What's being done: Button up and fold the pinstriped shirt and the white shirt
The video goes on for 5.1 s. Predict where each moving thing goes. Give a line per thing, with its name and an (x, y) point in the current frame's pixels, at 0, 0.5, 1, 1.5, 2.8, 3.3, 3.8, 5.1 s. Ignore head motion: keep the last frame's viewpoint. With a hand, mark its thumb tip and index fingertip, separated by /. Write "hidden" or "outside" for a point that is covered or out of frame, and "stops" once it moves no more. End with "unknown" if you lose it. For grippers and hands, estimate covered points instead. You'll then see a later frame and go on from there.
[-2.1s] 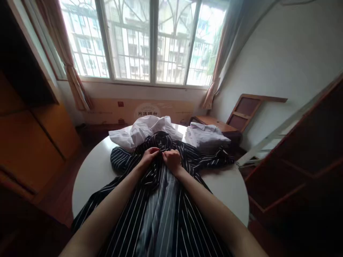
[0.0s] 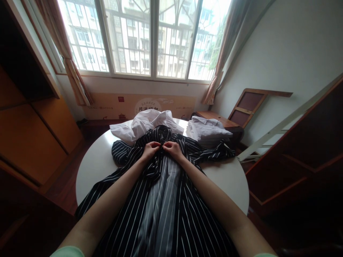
left hand: (162, 147)/(161, 146) (163, 146)/(161, 146) (161, 146)/(159, 147) (163, 147)/(159, 145) (147, 142)/(147, 137) (143, 143)/(143, 136) (158, 147)/(158, 149) (162, 145)/(161, 143)
right hand: (163, 147)/(162, 147) (164, 146)/(163, 147) (163, 147)/(162, 147) (164, 147)/(163, 148) (183, 140)/(184, 136) (191, 144)/(190, 142) (196, 142)/(194, 141) (174, 145)/(173, 144)

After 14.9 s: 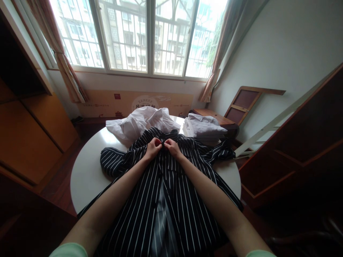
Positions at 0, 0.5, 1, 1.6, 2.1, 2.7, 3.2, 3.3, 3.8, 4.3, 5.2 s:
left hand: (162, 145)/(161, 144) (162, 145)/(163, 144) (161, 145)/(162, 143) (161, 145)/(161, 142) (158, 142)/(158, 140) (155, 141)/(154, 139) (157, 143)/(157, 143) (157, 144)/(158, 143) (158, 143)/(159, 143) (158, 156)/(158, 156) (158, 156)/(159, 156)
right hand: (164, 144)/(165, 145) (165, 144)/(165, 144) (163, 145)/(162, 144) (163, 145)/(163, 144) (171, 138)/(169, 141) (153, 155)/(159, 157) (159, 160)/(160, 161) (159, 160)/(160, 161) (162, 154)/(163, 155) stops

